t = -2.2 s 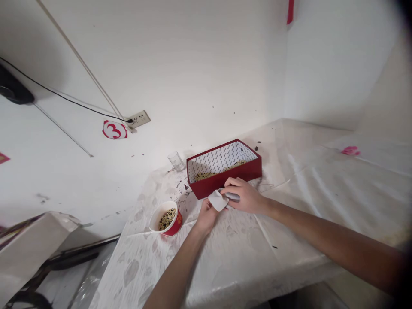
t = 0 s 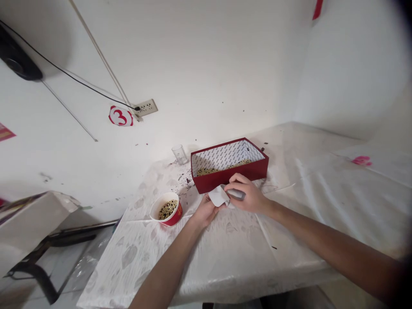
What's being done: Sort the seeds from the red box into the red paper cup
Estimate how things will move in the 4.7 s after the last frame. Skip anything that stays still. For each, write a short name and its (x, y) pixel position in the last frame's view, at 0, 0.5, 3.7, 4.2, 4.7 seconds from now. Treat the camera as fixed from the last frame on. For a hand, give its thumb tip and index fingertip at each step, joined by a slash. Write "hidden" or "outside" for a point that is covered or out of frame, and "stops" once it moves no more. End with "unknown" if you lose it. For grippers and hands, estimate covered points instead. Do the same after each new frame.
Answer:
white paper tissue: (218, 197) (220, 197) (227, 199) (225, 199) (220, 194)
left hand: (227, 198)/(226, 193) (227, 198)/(229, 195) (218, 194)/(222, 190) (221, 195)/(222, 190) (214, 191)/(211, 184)

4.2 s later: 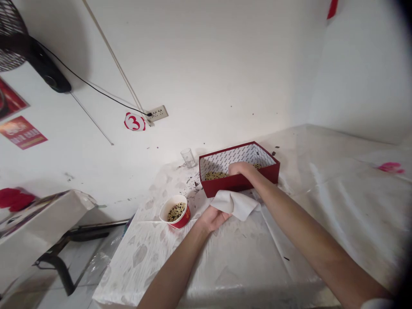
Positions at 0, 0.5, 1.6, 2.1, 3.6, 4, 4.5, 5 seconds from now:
white paper tissue: (233, 203) (228, 198) (222, 192) (223, 192) (221, 190) (221, 196) (220, 190) (222, 192)
left hand: (229, 199)/(230, 194) (222, 194)/(219, 187) (229, 196)/(231, 195) (229, 196)/(229, 194) (229, 195)/(231, 193) (230, 198)/(229, 194) (227, 194)/(225, 196) (228, 194)/(229, 194)
right hand: (234, 182)/(233, 180) (223, 161)/(220, 160) (234, 195)/(225, 185) (234, 196)/(226, 187) (235, 193)/(231, 193) (236, 197)/(228, 194) (232, 195)/(227, 190) (232, 193)/(228, 190)

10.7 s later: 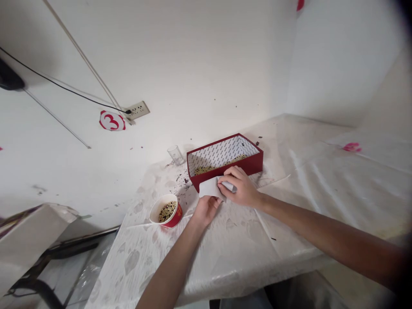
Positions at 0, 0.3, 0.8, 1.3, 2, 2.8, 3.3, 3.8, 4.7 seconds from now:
white paper tissue: (210, 188) (211, 189) (212, 193) (214, 195) (211, 194) (210, 190) (213, 192) (215, 193) hidden
small gray metal tool: (229, 186) (229, 185) (228, 188) (230, 188) (230, 189) (229, 188) (184, 193) hidden hidden
right hand: (221, 185)/(219, 184) (222, 185)/(220, 184) (223, 189)/(219, 188) (224, 191)/(220, 190) (223, 190)/(217, 188) (223, 187)/(221, 186) (174, 194)/(172, 193) (198, 158)/(196, 159) (226, 165)/(226, 162)

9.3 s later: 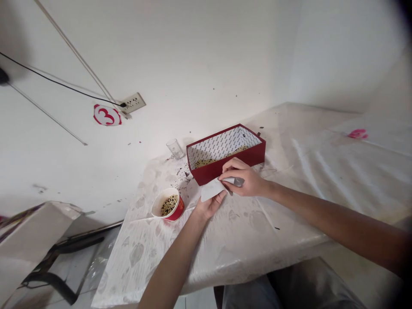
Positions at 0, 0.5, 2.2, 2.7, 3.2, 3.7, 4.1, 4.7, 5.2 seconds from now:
white paper tissue: (212, 189) (213, 185) hidden (221, 192) (223, 189) (223, 188) (223, 186) (221, 183) (219, 183)
small gray metal tool: (234, 181) (234, 181) hidden hidden hidden hidden hidden (237, 172) (237, 175)
left hand: (217, 183)/(215, 177) (223, 185)/(218, 175) (218, 180)/(217, 174) (225, 189)/(223, 180) (227, 194)/(223, 186) unknown
right hand: (225, 182)/(220, 180) (228, 180)/(223, 180) (196, 187)/(193, 188) (180, 169)/(180, 171) (235, 160)/(235, 158) (232, 157)/(234, 153) (234, 160)/(233, 157) (225, 176)/(225, 175) (226, 178)/(225, 178)

